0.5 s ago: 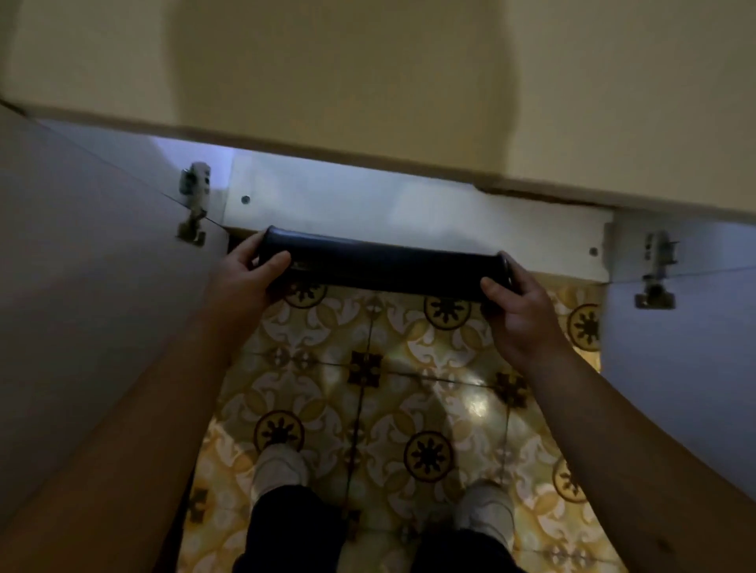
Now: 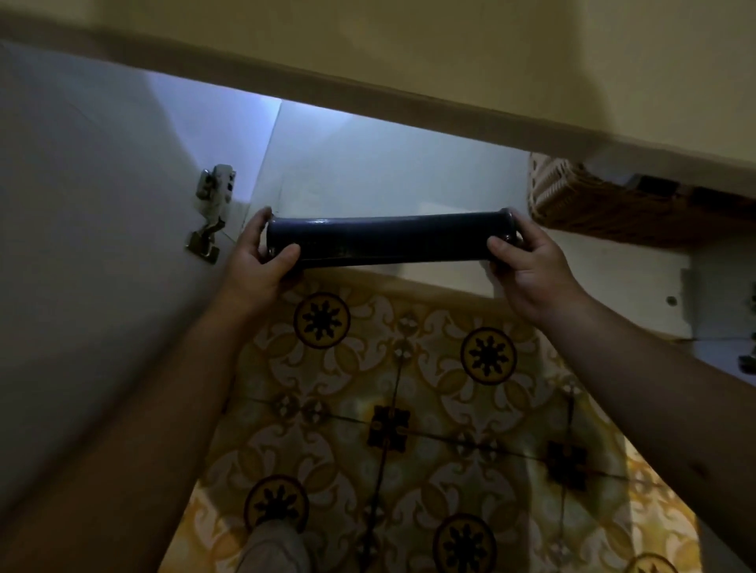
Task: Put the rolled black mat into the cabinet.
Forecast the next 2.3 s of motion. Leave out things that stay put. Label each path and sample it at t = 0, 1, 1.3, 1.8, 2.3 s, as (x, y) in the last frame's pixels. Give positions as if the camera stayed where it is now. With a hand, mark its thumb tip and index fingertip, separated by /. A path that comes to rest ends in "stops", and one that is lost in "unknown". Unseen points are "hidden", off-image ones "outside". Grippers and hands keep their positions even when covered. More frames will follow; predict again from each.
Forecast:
rolled black mat: (391, 237) (318, 163) (297, 153) (292, 152) (288, 134)
left hand: (293, 248)/(273, 208) (294, 245)/(261, 227) (296, 239)/(247, 237) (292, 244)/(271, 237) (307, 247)/(263, 215)
right hand: (489, 244)/(502, 210) (314, 181)/(327, 170) (303, 174)/(311, 164) (308, 177)/(329, 154) (306, 208)/(308, 162)

